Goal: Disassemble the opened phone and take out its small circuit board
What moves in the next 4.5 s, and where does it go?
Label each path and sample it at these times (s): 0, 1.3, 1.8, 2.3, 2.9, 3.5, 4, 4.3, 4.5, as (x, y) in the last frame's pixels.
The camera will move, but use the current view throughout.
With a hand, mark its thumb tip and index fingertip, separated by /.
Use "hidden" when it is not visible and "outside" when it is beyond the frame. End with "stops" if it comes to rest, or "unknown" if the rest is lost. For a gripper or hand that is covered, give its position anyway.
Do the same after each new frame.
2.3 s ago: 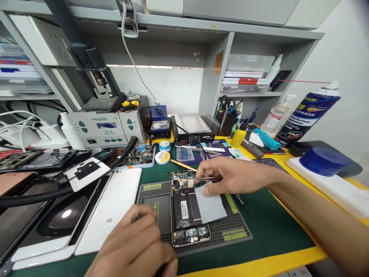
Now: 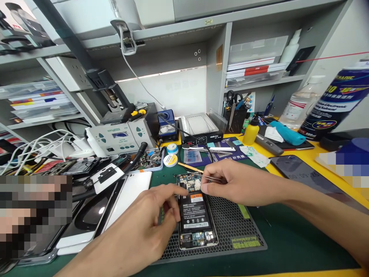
metal tweezers: (214, 179) (212, 187) (213, 185) (213, 189) (211, 189) (208, 189) (206, 190) stops
black phone battery with grey back: (194, 211) (196, 207) (214, 206) (214, 208) (209, 208) stops
left hand: (169, 217)/(188, 200) (181, 241)/(211, 234) (171, 192)/(178, 176) (184, 188)/(185, 189) (184, 188)/(181, 199) (184, 192)/(183, 201) (180, 196)/(182, 200) (179, 197)/(182, 204) (176, 204)/(182, 212)
right hand: (201, 188)/(208, 196) (197, 202)/(216, 202) (212, 198)/(226, 190) (213, 202)/(220, 194) (203, 198)/(215, 204) (200, 195)/(210, 203) stops

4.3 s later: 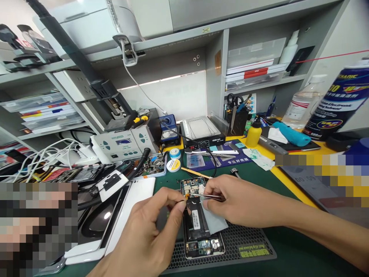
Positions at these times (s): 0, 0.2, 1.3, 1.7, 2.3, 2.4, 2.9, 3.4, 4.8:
metal tweezers: (210, 197) (210, 197) (210, 199) (213, 191) (210, 200) (209, 200) (210, 201) (210, 202) outside
black phone battery with grey back: (214, 216) (214, 216) (210, 222) (200, 218) stops
black flex ribbon cable: (189, 219) (190, 221) hidden hidden (185, 241) (183, 233) (187, 251) (191, 259) (189, 250)
left hand: (183, 204)/(187, 212) (181, 212)/(187, 219) unknown
right hand: (207, 202)/(215, 211) (206, 203)/(215, 210) (207, 210)/(215, 210) (198, 201)/(205, 202) (205, 208)/(207, 218) (205, 208)/(208, 220) (202, 210)/(211, 221) (199, 208)/(211, 220) (257, 273)/(247, 256)

